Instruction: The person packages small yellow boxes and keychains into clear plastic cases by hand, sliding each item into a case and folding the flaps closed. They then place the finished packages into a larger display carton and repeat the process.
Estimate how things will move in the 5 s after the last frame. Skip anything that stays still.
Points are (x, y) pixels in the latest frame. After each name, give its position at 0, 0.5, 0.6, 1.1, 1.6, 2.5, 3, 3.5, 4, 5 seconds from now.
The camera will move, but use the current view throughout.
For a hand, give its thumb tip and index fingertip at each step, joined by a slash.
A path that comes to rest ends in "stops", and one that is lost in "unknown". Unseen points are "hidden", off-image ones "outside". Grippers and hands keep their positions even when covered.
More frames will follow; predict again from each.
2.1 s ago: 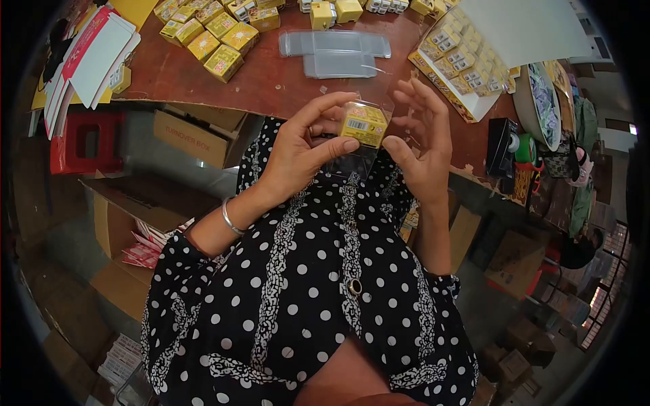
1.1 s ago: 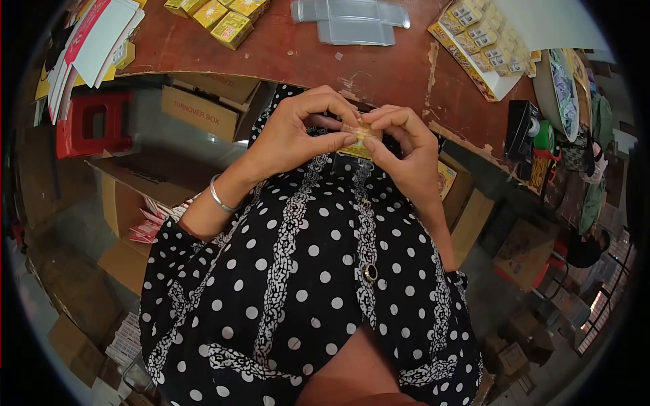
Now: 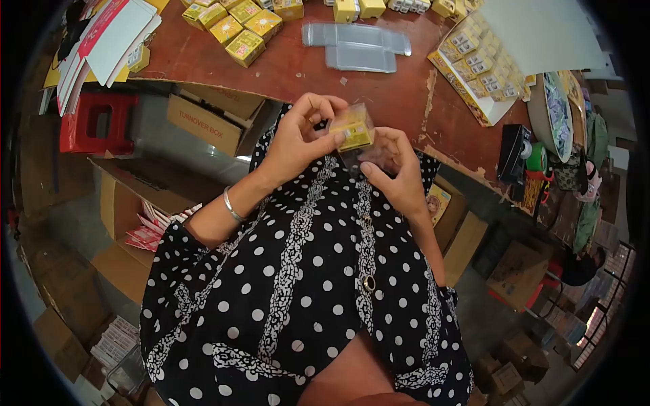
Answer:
clear plastic case: (354, 138) (342, 141) (336, 137) (330, 127) (359, 140) (352, 139) (351, 128) (363, 126) (373, 136) (358, 189)
small yellow box: (352, 130) (326, 149) (323, 146) (318, 139) (346, 155) (343, 152) (345, 138) (355, 133) (365, 159) (354, 204)
yellow cube keychain: (373, 7) (373, 7) (373, 7) (394, 21) (423, 95) (422, 95) (447, 82) (417, 95) (374, 129) (361, 183)
left hand: (342, 137)/(336, 113) (331, 163)/(337, 126) (327, 160)/(331, 123) (318, 148)/(321, 117) (348, 161)/(351, 134) (345, 157)/(346, 127) (349, 142)/(342, 108) (361, 142)/(353, 105) (368, 156)/(363, 107) (353, 175)/(357, 161)
right hand: (363, 167)/(374, 131) (377, 17)/(385, 8) (376, 3)/outside (404, 31)/(407, 8) (435, 98)/(432, 81) (433, 104)/(424, 85) (447, 100)/(468, 83) (428, 116)/(442, 89) (402, 139)/(413, 99) (371, 189)/(382, 175)

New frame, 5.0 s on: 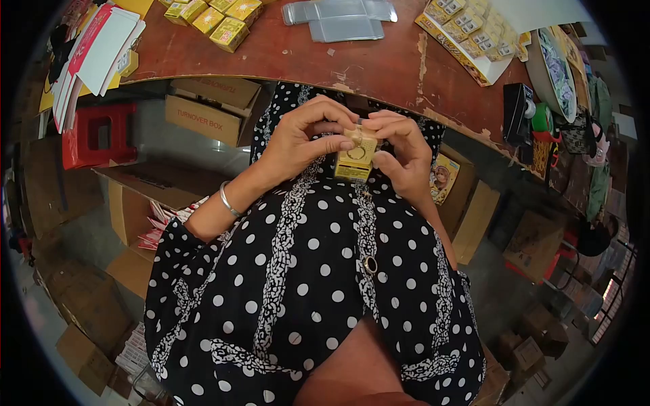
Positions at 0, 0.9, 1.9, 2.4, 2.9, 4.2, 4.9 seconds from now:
clear plastic case: (355, 154) (353, 159) (362, 152) (376, 146) hidden (415, 106) (412, 117)
small yellow box: (352, 171) (351, 173) (358, 169) (370, 165) hidden (409, 122) (406, 139)
yellow cube keychain: (357, 148) (354, 155) (364, 145) (376, 142) hidden (416, 102) (413, 113)
left hand: (348, 140)/(350, 125) (349, 134)/(351, 128) (353, 155)/(364, 126) (361, 151)/(372, 122) unknown
right hand: (369, 153)/(378, 138) (368, 136)/(372, 136) (378, 149)/(384, 131) (540, 140)/(537, 137) (529, 130)/(524, 133) (457, 131)/(452, 118) (429, 118)/(446, 104)

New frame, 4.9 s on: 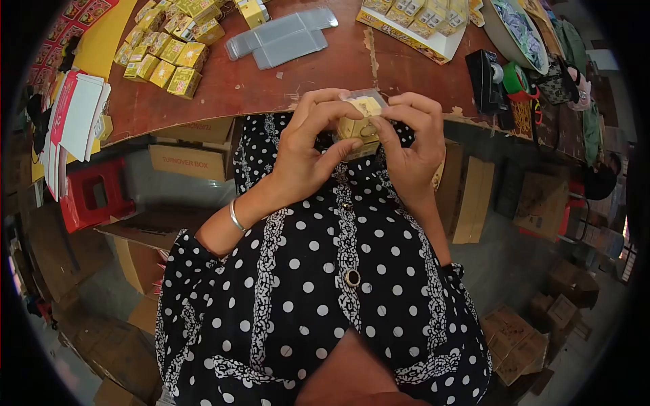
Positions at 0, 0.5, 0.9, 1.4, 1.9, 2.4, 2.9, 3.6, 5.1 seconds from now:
clear plastic case: (361, 122) (361, 117) (363, 132) (364, 148) (364, 149) (367, 149) (364, 116) (356, 113) (470, 38)
small yellow box: (361, 145) (365, 140) (378, 130) (369, 145) (369, 145) (372, 143) (373, 111) (363, 108) (479, 36)
yellow cube keychain: (361, 118) (359, 112) (348, 135) (358, 160) (360, 164) (364, 167) (350, 125) (338, 122) (458, 39)
left hand: (352, 142)/(355, 113) (356, 134)/(341, 97) (366, 158)/(365, 104) (354, 169)/(356, 126) (355, 171)/(355, 127) (359, 170)/(357, 128) (362, 144)/(349, 104) (354, 137)/(335, 101) (307, 110)/(316, 81)
right hand: (379, 117)/(390, 99) (363, 142)/(375, 86) (381, 154)/(390, 87) (510, 96)/(506, 98) (508, 97)/(502, 99) (503, 112)/(499, 112) (491, 117)/(489, 114) (379, 122)/(385, 105) (471, 48)/(487, 35)

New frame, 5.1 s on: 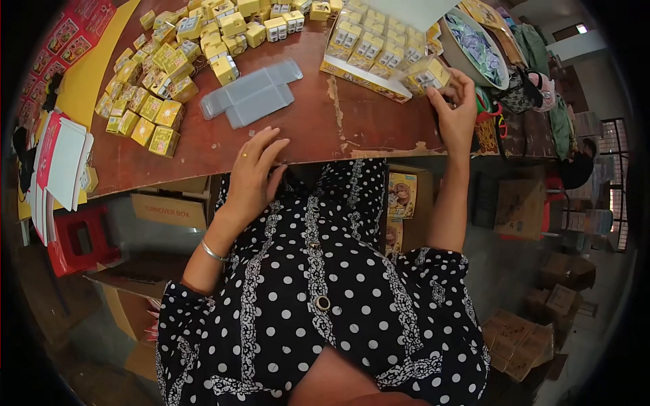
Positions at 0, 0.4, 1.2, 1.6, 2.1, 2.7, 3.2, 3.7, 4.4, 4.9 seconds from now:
clear plastic case: (427, 77) (412, 68) (412, 67) (407, 69) stops
small yellow box: (436, 74) (417, 64) hidden hidden hidden hidden hidden hidden hidden hidden
clear plastic case: (252, 92) (252, 92) (259, 93) (256, 96) (279, 144) (249, 191) (226, 216) (244, 186) (274, 172) (287, 175)
small yellow box: (164, 141) (164, 141) (164, 141) (164, 141) (164, 141) (164, 141) (170, 138) (311, 122) (325, 113) (285, 150)
left hand: (280, 167)/(286, 140) (277, 165)/(282, 141) (240, 101)/(228, 84) (238, 97)/(230, 92) (267, 167)/(250, 124) (222, 207)/(238, 169) (206, 230)/(218, 182) (242, 210)/(230, 173) (270, 187)/(254, 151) (281, 190)/(266, 152)
right hand: (428, 88)/(443, 70) (419, 77)/(431, 57) (411, 77)/(420, 53) (345, 94)/(344, 69) (301, 166)/(282, 133) (258, 89)/(256, 83) (170, 152)/(167, 121) (310, 132)/(313, 106) (329, 124)/(332, 94) (307, 151)/(292, 134)

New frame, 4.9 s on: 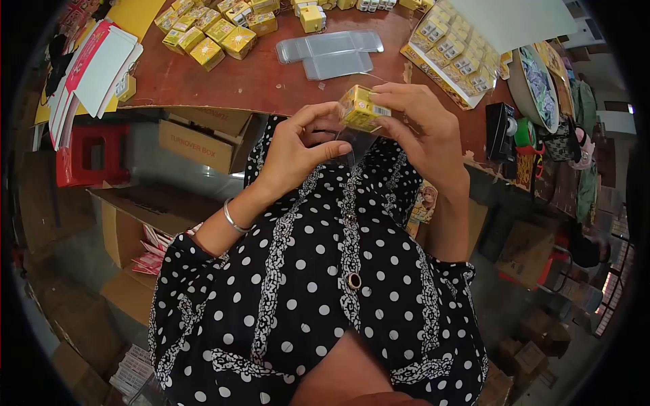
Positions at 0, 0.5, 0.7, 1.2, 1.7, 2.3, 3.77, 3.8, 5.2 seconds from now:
clear plastic case: (354, 135) (350, 132) (341, 130) (342, 128) (340, 130) (341, 129) (364, 143) (364, 142) (340, 170)
small yellow box: (365, 109) (379, 90) (415, 82) (407, 94) (408, 104) (417, 99) (374, 114) (371, 116) (341, 161)
left hand: (347, 146)/(340, 106) (345, 142)/(338, 104) (337, 138)/(329, 105) (338, 134)/(329, 105) (336, 134)/(327, 106) (335, 136)/(328, 105) (358, 149)/(350, 111) (358, 148)/(350, 110) (335, 148)/(339, 141)
right hand: (390, 116)/(384, 93) (395, 110)/(394, 81) (420, 97)/(427, 69) (412, 104)/(419, 87) (419, 107)/(439, 95) (414, 101)/(421, 80) (384, 124)/(379, 101) (383, 124)/(377, 101) (345, 147)/(352, 141)

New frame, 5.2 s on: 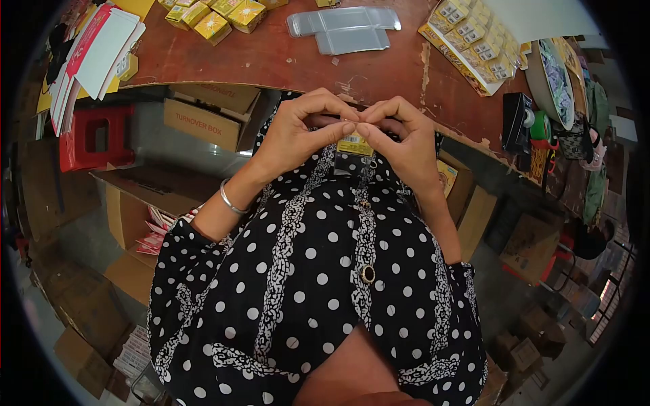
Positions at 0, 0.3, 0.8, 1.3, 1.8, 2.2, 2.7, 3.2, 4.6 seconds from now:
clear plastic case: (354, 150) (352, 152) (346, 130) (335, 125) (320, 102) (291, 86) (351, 98) (371, 109) (381, 124)
small yellow box: (355, 141) (353, 144) (345, 121) (316, 133) (308, 119) (291, 98) (348, 113) (379, 128) (370, 135)
yellow cube keychain: (327, 2) (327, 2) (327, 2) (327, 2) outside (361, 11) (422, 63) (424, 94) (413, 76)
left hand: (350, 126)/(354, 119) (342, 131)/(350, 120) (334, 129)/(332, 113) (324, 145)/(331, 106) (309, 123)/(309, 84) (289, 92)/(286, 58) (344, 108)/(350, 66) (340, 129)/(392, 67) (380, 139)/(377, 87)
right hand: (360, 126)/(368, 119) (361, 129)/(364, 128) (357, 143)/(374, 106) (351, 85)/(341, 66) outside (370, 15)/outside (436, 81)/(428, 50) (423, 112)/(441, 66) (427, 89)/(439, 66)

